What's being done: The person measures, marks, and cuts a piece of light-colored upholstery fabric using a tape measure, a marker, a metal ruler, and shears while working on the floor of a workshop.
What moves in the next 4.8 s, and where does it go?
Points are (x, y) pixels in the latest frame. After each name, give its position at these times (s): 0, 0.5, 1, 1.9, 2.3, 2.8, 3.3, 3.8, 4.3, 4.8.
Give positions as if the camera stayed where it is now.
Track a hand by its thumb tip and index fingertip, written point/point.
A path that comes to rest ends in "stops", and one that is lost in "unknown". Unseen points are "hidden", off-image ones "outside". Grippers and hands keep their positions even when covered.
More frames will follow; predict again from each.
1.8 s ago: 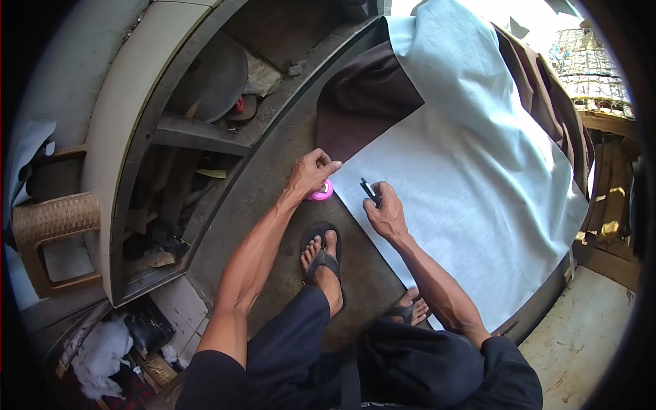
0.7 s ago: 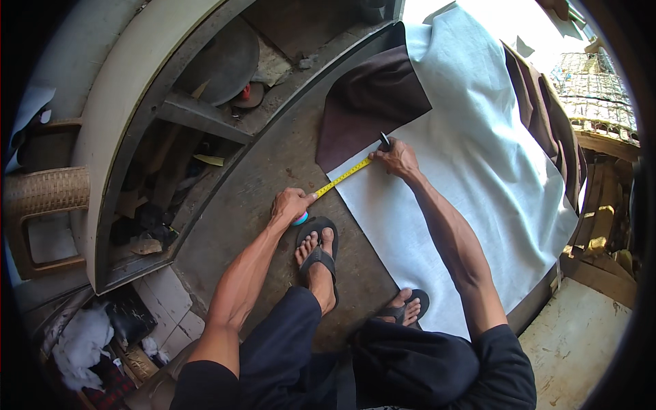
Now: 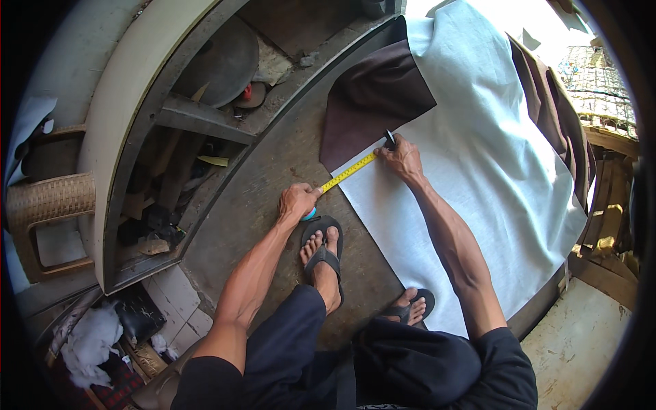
pink and blue tape measure: (309, 212) (311, 208) (312, 207) (311, 208) (299, 211) (357, 293) (364, 301) stops
black marker pen: (391, 139) (394, 139) (415, 141) (410, 146) (443, 240) (470, 261) (463, 256) stops
left hand: (320, 190)/(312, 194) (324, 187)/(314, 191) (325, 186)/(315, 189) (324, 187)/(314, 190) (316, 191)/(308, 202) (374, 279)/(365, 283) (378, 282)/(367, 283) stops
right hand: (378, 149)/(390, 145) (383, 144)/(393, 134) (406, 135)/(403, 135) (400, 146)/(398, 142) (438, 235)/(446, 221) (465, 251)/(468, 243) (458, 247)/(458, 241) (457, 249)/(454, 242) stops

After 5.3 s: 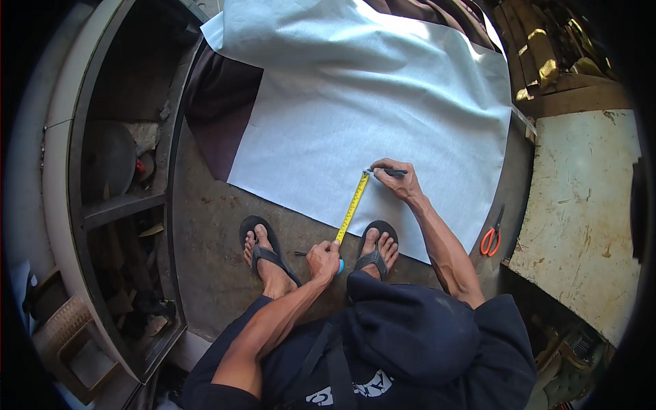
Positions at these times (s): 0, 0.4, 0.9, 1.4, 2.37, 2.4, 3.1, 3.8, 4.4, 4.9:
pink and blue tape measure: (338, 265) (337, 238) (380, 177) (447, 197) (455, 205) (456, 205) (456, 207) (411, 194) (385, 174) (364, 165)
black marker pen: (391, 172) (445, 200) (435, 268) (423, 296) (453, 244) (454, 244) (456, 244) (428, 271) (429, 261) (436, 253)
light upholstery fabric with brown reverse: (367, 102) (367, 102) (367, 102) (367, 102) (367, 102) (367, 102) (367, 102) (384, 104) (381, 111) (388, 112)
left hand: (336, 241)/(331, 249) (350, 218)/(340, 222) (401, 179)/(385, 174) (446, 202)/(445, 199) (461, 201)/(456, 201) (461, 201)/(456, 201) (460, 204)/(456, 203) (418, 201)/(412, 191) (404, 171)/(389, 171) (382, 157)/(368, 159)
right hand: (376, 172)/(374, 169) (438, 189)/(439, 181) (439, 260)/(453, 254) (431, 290)/(438, 292) (457, 232)/(457, 230) (457, 231)/(456, 229) (459, 230)/(458, 227) (432, 262)/(424, 264) (423, 254)/(414, 261) (435, 248)/(433, 253)

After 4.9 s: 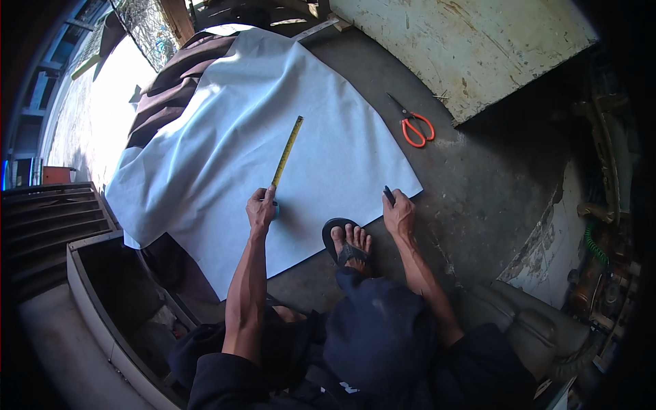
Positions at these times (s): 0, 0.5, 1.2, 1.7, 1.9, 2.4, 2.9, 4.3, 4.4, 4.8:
pink and blue tape measure: (273, 208) (227, 271) (269, 245) (240, 271) (206, 286) stops
black marker pen: (390, 196) (399, 155) (302, 130) (308, 220) (366, 179) (394, 173) (392, 173) (384, 176) stops
light upholstery fabric with brown reverse: (261, 154) (251, 154) (246, 164) stops
left hand: (274, 191)/(273, 201) (213, 260)/(221, 266) (268, 231)/(271, 239) (249, 270)/(246, 271) (216, 283)/(213, 284) (213, 282)/(210, 284) stops
right hand: (382, 195)/(389, 198) (392, 159)/(399, 159) (291, 139)/(302, 133) (302, 239)/(310, 237) (359, 192)/(365, 192) (388, 184)/(394, 179) (386, 185)/(393, 181) (379, 188)/(386, 185) stops

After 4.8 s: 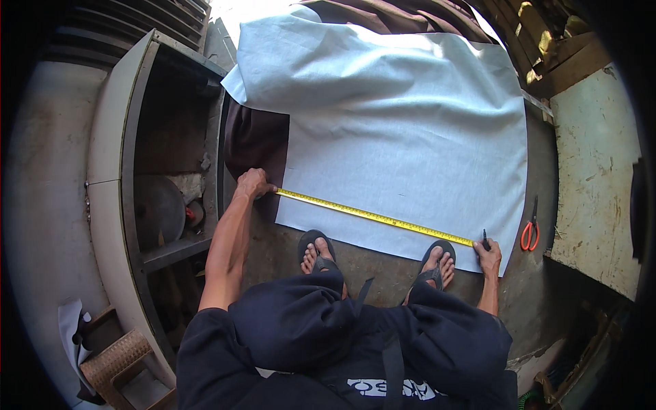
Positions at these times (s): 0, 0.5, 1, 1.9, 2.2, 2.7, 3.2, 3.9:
pink and blue tape measure: (268, 188) (267, 187) (265, 188) (260, 189) (260, 188) (254, 213) (236, 280) (288, 293)
black marker pen: (485, 240) (485, 239) (500, 258) (489, 262) (488, 263) (520, 220) (519, 102) (567, 155)
long metal ruler: (537, 104) (537, 104) (537, 104) (537, 104) (537, 104) (537, 104) (524, 99) (550, 136)
right hand: (475, 244)/(480, 244) (476, 244)/(480, 242) (509, 242)/(492, 245) (483, 250)/(482, 246) (483, 251)/(483, 249) (519, 209)/(515, 211) (524, 106)/(524, 93) (561, 153)/(568, 165)

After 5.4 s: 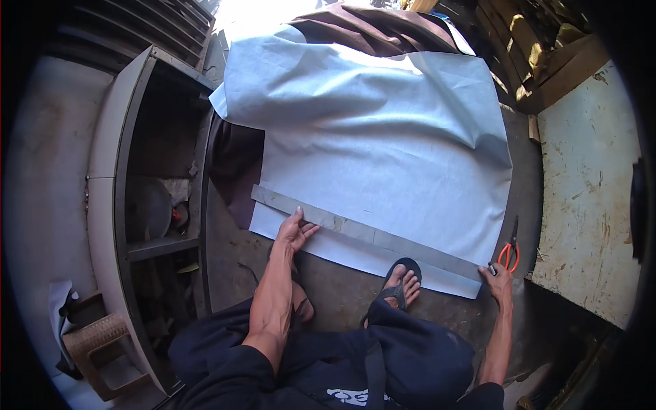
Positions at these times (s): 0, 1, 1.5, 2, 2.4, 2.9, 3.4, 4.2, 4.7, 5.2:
black marker pen: (492, 270) (498, 266) (513, 251) (512, 254) (510, 298) (503, 280) (506, 276) (508, 275) (508, 277) (457, 215)
long metal ruler: (367, 234) (391, 230) (385, 229) (387, 233) (386, 235) (392, 232) (395, 230) (380, 227) stops
orange-handled shears: (509, 252) (509, 252) (511, 245) (520, 247) (516, 283) stops
left hand: (301, 204)/(312, 210) (301, 195)/(305, 213) (297, 195)/(301, 213) (297, 195)/(301, 213) (298, 196)/(301, 214) (295, 193)/(299, 210) (299, 193)/(302, 212) (300, 200)/(300, 216) (356, 222)/(325, 203) (365, 223)/(331, 204)
right hand: (484, 270)/(493, 278) (489, 262)/(505, 259) (507, 250)/(516, 252) (508, 253)/(527, 247) (505, 290)/(513, 292) (497, 265)/(496, 275) (499, 265)/(497, 274) (500, 265)/(495, 277) (502, 265)/(497, 278) (459, 204)/(450, 218)

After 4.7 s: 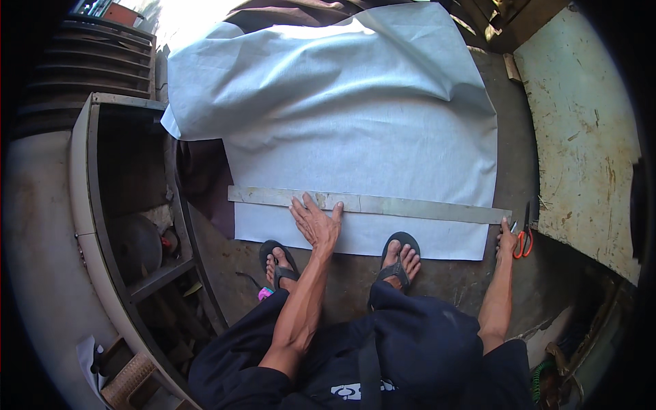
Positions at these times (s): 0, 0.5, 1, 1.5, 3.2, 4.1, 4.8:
black marker pen: (512, 228) (444, 176) (251, 183) (318, 187) (300, 188) (464, 105) hidden
long metal ruler: (371, 204) (370, 203) (350, 204) (365, 206) (361, 203) (360, 214) (360, 214)
left hand: (338, 206)/(302, 194) (348, 204)/(309, 193) (338, 207)/(309, 195) (350, 208)/(315, 198) (349, 209)/(313, 198) (289, 129)/(278, 111) (226, 152)/(220, 149)
right hand: (503, 217)/(501, 231) (443, 165)/(436, 180) (251, 190)/(247, 182) (321, 193)/(314, 184) (299, 193)/(293, 187) (450, 109)/(457, 96) (480, 106)/(490, 106)

